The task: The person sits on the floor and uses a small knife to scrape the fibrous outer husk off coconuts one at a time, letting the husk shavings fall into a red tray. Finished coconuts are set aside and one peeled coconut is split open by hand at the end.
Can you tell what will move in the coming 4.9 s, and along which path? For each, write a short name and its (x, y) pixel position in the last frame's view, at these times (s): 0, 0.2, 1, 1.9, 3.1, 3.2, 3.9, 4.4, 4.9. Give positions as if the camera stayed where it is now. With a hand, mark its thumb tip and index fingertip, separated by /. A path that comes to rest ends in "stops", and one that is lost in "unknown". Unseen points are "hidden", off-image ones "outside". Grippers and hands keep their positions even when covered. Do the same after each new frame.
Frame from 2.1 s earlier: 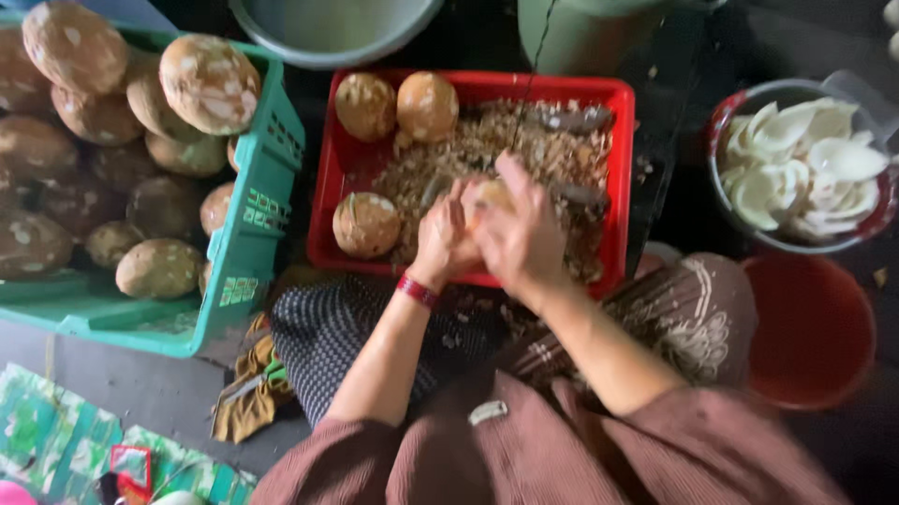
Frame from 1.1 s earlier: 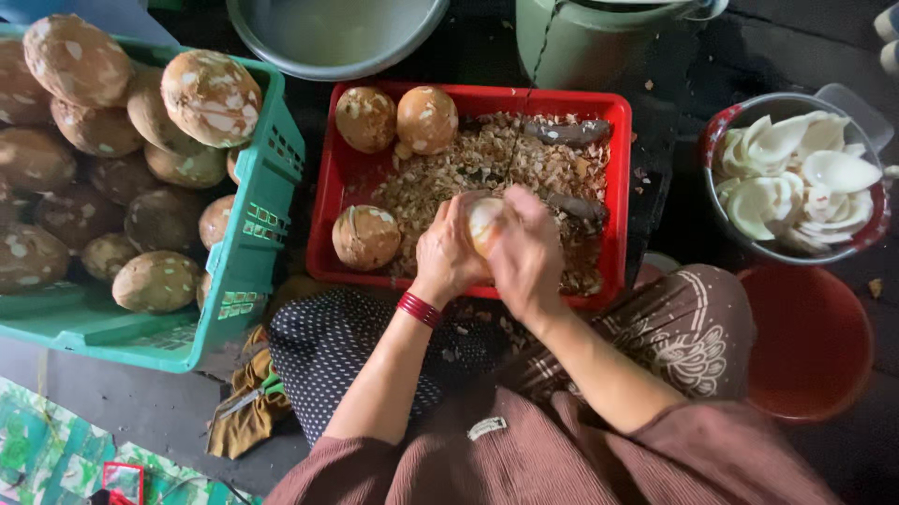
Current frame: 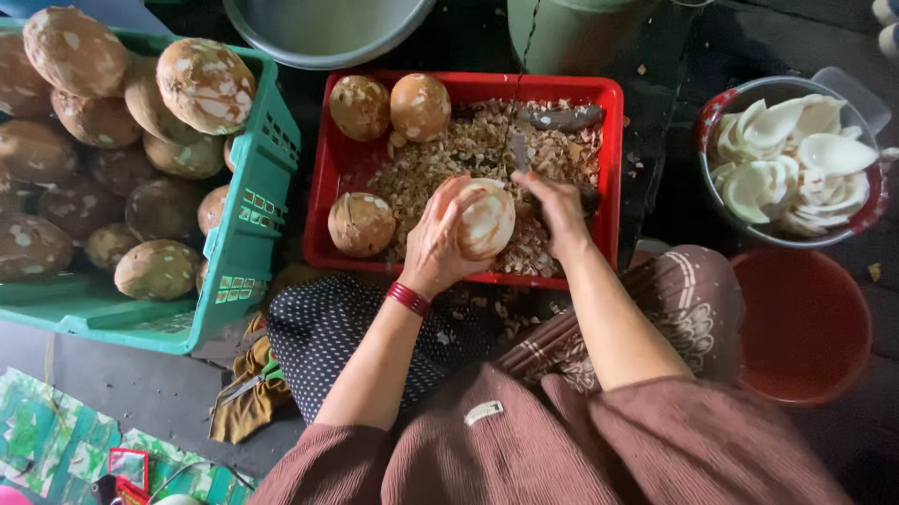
pale peeled coconut: (482, 219) (479, 212) (482, 209) (495, 213) (494, 216) (499, 219) (493, 215) (496, 211) (494, 205)
small peeling knife: (523, 163) hidden hidden (511, 172) (523, 160) (526, 158) (516, 167) (519, 162) (534, 147)
left hand: (493, 264)/(479, 188) (503, 249)/(459, 173) (505, 237)/(474, 174) (498, 246)/(482, 181) (519, 246)/(481, 187) (522, 255)/(482, 191) (515, 252)/(462, 179) (520, 250)/(472, 180) (517, 246)/(471, 169)
right hand: (522, 171)/(511, 169) (504, 191)/(503, 191) (493, 207)/(494, 198) (515, 190)/(503, 186) (533, 181)/(516, 175) (537, 178)/(522, 173) (531, 184)/(518, 182) (531, 180)/(519, 179) (540, 168)/(524, 167)

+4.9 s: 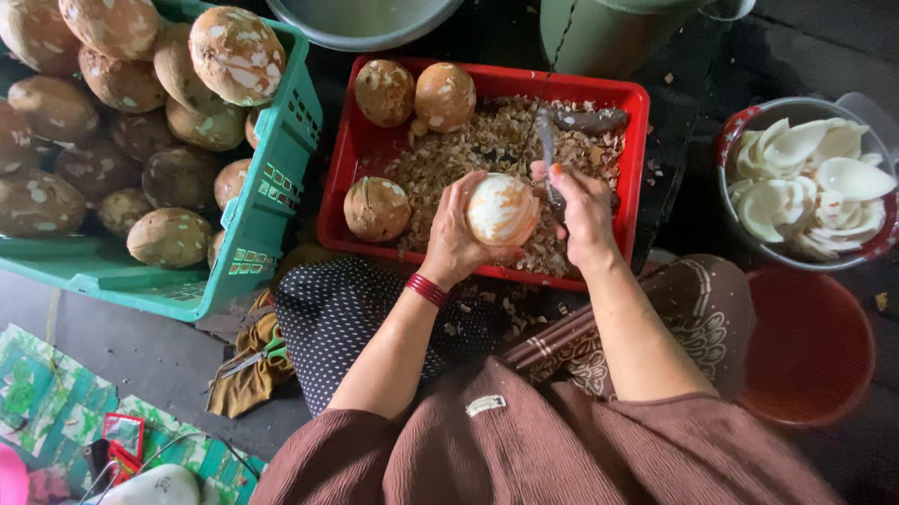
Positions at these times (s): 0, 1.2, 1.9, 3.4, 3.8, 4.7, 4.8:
pale peeled coconut: (501, 210) (492, 218) (491, 213) (500, 222) (506, 229) (499, 223) (495, 221)
small peeling knife: (548, 154) (521, 168) (545, 160) (504, 166) (509, 174) (508, 180) (524, 171)
left hand: (522, 255)/(481, 171) (509, 241)/(476, 177) (510, 255)/(454, 178) (519, 262)/(490, 186) (510, 275)/(506, 189) (519, 255)/(493, 189) (518, 256)/(486, 188)
right hand: (552, 177)/(535, 175) (542, 183)/(529, 179) (553, 181)/(541, 175) (503, 195)/(498, 190) (527, 181)/(514, 182) (517, 191)/(504, 197) (536, 188)/(521, 190)

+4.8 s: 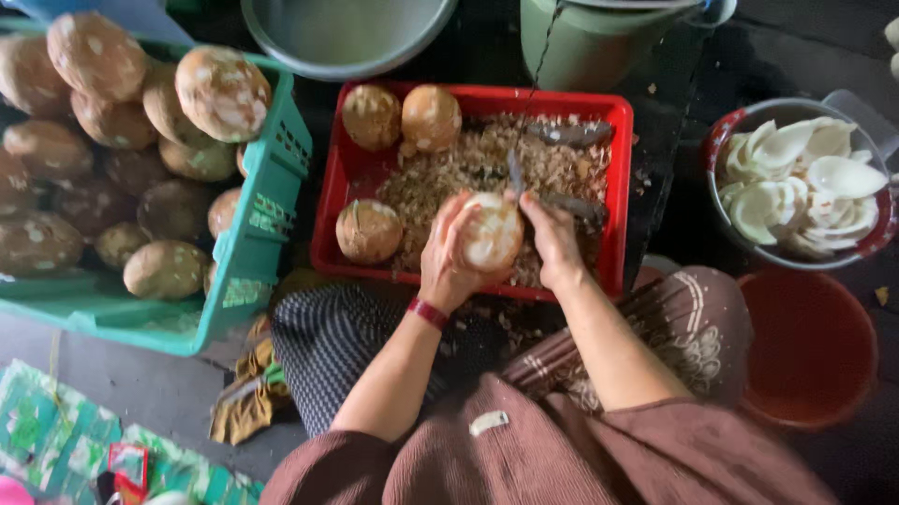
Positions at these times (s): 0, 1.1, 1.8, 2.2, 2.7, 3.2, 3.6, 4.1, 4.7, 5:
small peeling knife: (515, 180) (505, 180) (484, 218) (462, 219) (466, 203) (470, 186) (525, 173) (450, 232) (485, 189) (500, 171)
left hand: (513, 265)/(477, 200) (511, 255)/(463, 191) (513, 258)/(486, 200) (512, 254)/(489, 189) (508, 245)/(475, 185) (507, 248)/(484, 195) (514, 262)/(450, 205) (509, 242)/(474, 185) (511, 258)/(479, 195) (512, 262)/(481, 195)
right hand: (527, 196)/(513, 199) (522, 185)/(510, 193) (496, 218)/(496, 204) (491, 217)/(493, 211) (507, 216)/(505, 220) (493, 213)/(496, 205) (532, 206)/(519, 205) (484, 220)/(486, 206) (501, 212)/(505, 197) (500, 204)/(495, 199)

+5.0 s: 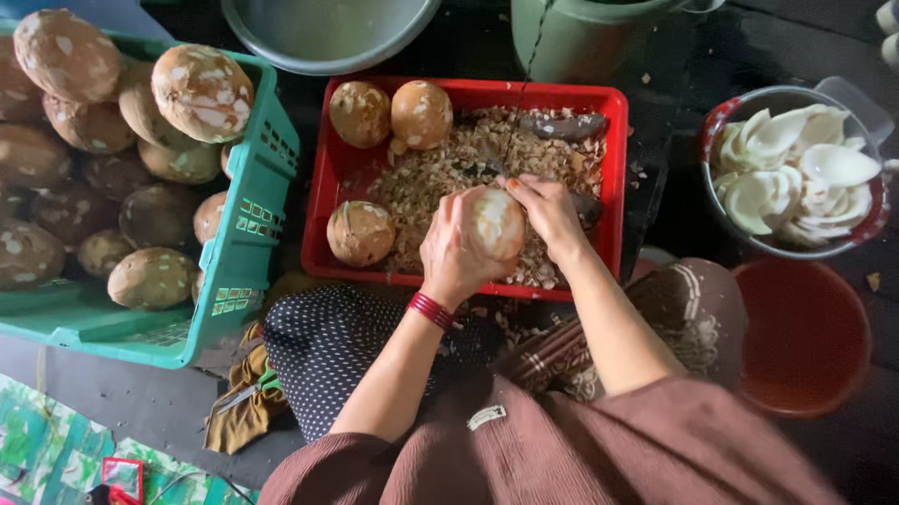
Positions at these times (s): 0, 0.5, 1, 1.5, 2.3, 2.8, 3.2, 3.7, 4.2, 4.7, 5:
small peeling knife: (497, 166) (506, 174) (505, 172) (503, 170) (492, 161) (517, 169) (483, 184) (495, 177) (496, 172) (447, 211) (448, 216)
left hand: (511, 257)/(478, 191) (512, 245)/(455, 185) (506, 250)/(485, 185) (514, 260)/(487, 194) (512, 250)/(483, 188) (525, 258)/(456, 198) (512, 244)/(479, 183) (505, 255)/(477, 190) (495, 254)/(488, 189) (509, 250)/(468, 193) (505, 247)/(476, 191)
right hand: (498, 200)/(493, 194) (518, 180)/(510, 180) (502, 197)/(494, 195) (506, 199)/(493, 201) (504, 194)/(492, 198) (530, 188)/(513, 187) (499, 209)/(493, 204) (502, 196)/(491, 199) (510, 189)/(499, 196) (477, 210)/(475, 201) (484, 218)/(485, 200)

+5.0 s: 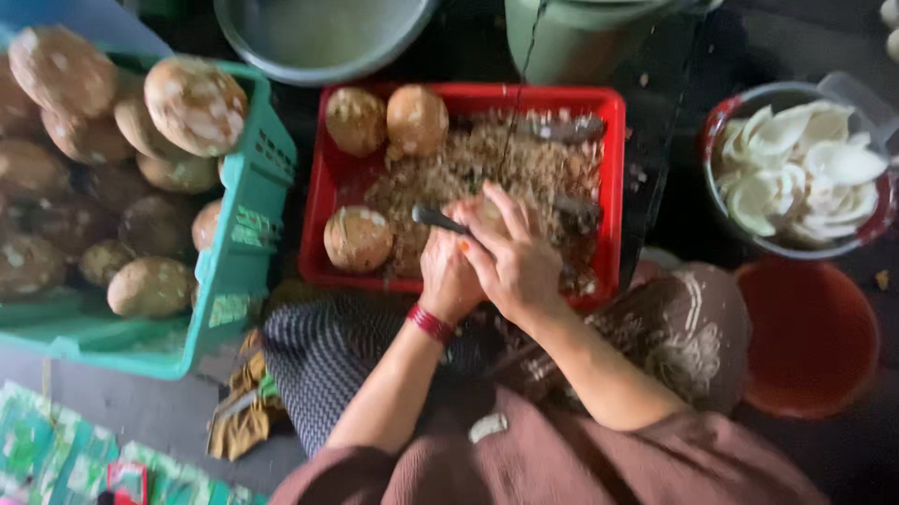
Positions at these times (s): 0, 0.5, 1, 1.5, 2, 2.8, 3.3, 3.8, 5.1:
pale peeled coconut: (485, 224) (482, 217) (480, 221) (489, 222) (477, 222) (480, 211) (482, 218) (477, 219) (401, 200)
small peeling knife: (447, 222) (443, 224) (439, 227) (495, 170) (516, 166) (443, 222) (525, 164) (516, 162) (554, 263)
large heavy knife: (573, 206) (573, 206) (573, 206) (573, 206) (573, 206) (573, 206) (573, 206) (573, 206) (545, 188)
left hand: (504, 251)/(475, 196) (506, 235)/(469, 182) (510, 240)/(483, 184) (505, 260)/(478, 187) (510, 266)/(442, 187) (507, 242)/(471, 183) (515, 264)/(454, 189) (509, 262)/(453, 189) (348, 210)/(386, 180)
right hand: (483, 223)/(483, 205) (508, 217)/(504, 216) (483, 218)/(486, 197) (505, 197)/(499, 194) (523, 191)/(511, 187) (479, 215)/(487, 194) (529, 192)/(516, 182) (520, 191)/(509, 187) (563, 200)/(558, 173)

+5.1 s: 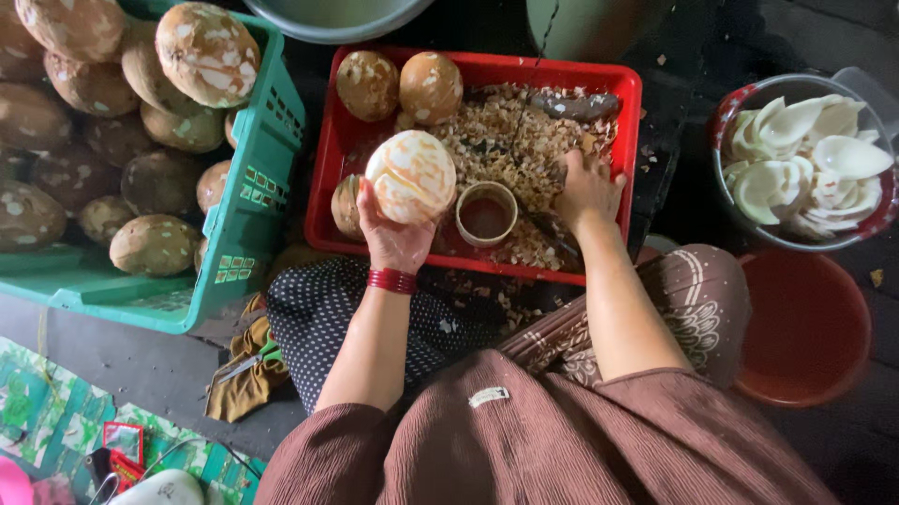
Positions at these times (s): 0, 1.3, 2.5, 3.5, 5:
pale peeled coconut: (410, 177) (411, 166) (441, 168) (427, 156) (476, 194)
large heavy knife: (556, 171) (490, 140) (459, 170) (577, 137) (534, 163)
left hand: (356, 183)/(395, 156) (354, 170)/(406, 146) (430, 188)/(405, 148) (410, 177)/(392, 130) (492, 216)/(463, 159)
right hand: (570, 187)/(567, 159) (520, 226)/(532, 189) (480, 215)/(492, 216) (553, 206)/(524, 191) (481, 242)/(478, 152)

